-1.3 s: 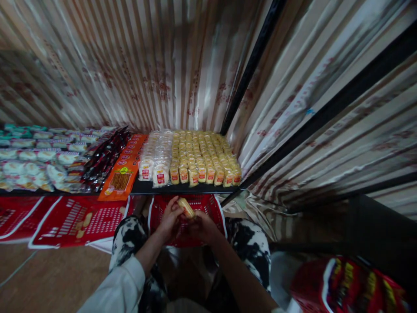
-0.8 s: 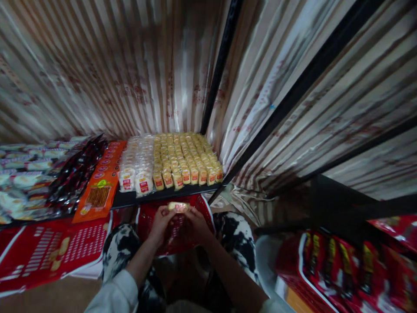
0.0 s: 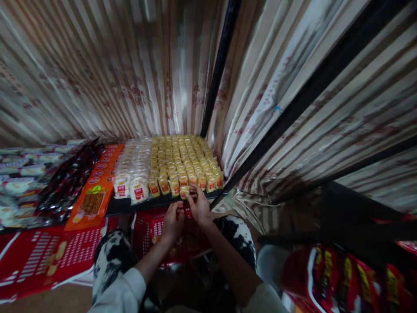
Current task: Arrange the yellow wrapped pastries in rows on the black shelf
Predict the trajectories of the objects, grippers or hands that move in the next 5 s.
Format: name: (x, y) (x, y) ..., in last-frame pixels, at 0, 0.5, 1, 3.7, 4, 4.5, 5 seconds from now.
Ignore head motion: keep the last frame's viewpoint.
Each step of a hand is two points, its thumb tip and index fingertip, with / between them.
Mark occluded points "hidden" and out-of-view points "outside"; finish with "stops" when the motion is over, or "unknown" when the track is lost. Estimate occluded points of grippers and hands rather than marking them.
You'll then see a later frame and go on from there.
yellow wrapped pastry: hidden hidden hidden (164, 228) (162, 223) (156, 201) (165, 191)
left hand: (181, 210)/(183, 203) (182, 201)/(185, 194) (176, 197)/(176, 191) unknown
right hand: (188, 194)/(189, 185) (189, 192)/(190, 184) (188, 196)/(183, 189) (167, 219)/(165, 219) (166, 216)/(164, 217) (174, 207)/(169, 201) (176, 198)/(170, 188)

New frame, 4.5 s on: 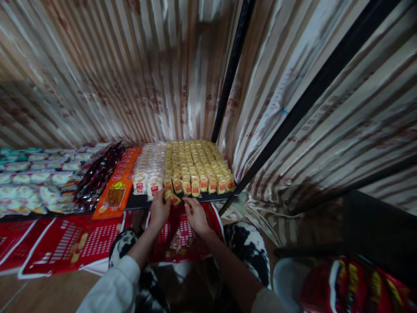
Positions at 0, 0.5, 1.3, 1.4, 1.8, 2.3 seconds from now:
yellow wrapped pastry: (172, 198) (179, 189) stops
left hand: (170, 198)/(169, 190) (177, 188)/(177, 180) (177, 191)/(177, 185) stops
right hand: (188, 204)/(183, 199) (190, 197)/(184, 188) (190, 196)/(186, 187) (192, 198)/(187, 190) (199, 195)/(195, 188) (200, 201)/(193, 192)

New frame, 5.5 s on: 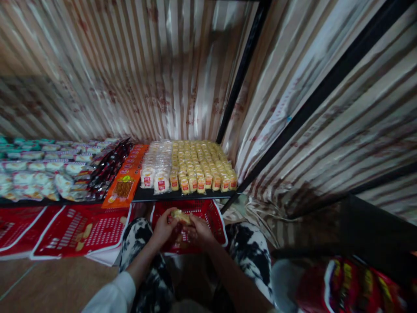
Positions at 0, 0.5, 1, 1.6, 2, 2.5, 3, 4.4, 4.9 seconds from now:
yellow wrapped pastry: (182, 217) (178, 207) (173, 186) (175, 185) stops
left hand: (178, 219)/(177, 210) (176, 206)/(175, 201) (170, 186)/(169, 179) (175, 187)/(173, 178) stops
right hand: (188, 212)/(186, 217) (181, 212)/(182, 212) (182, 200)/(181, 198) (186, 195)/(184, 187) stops

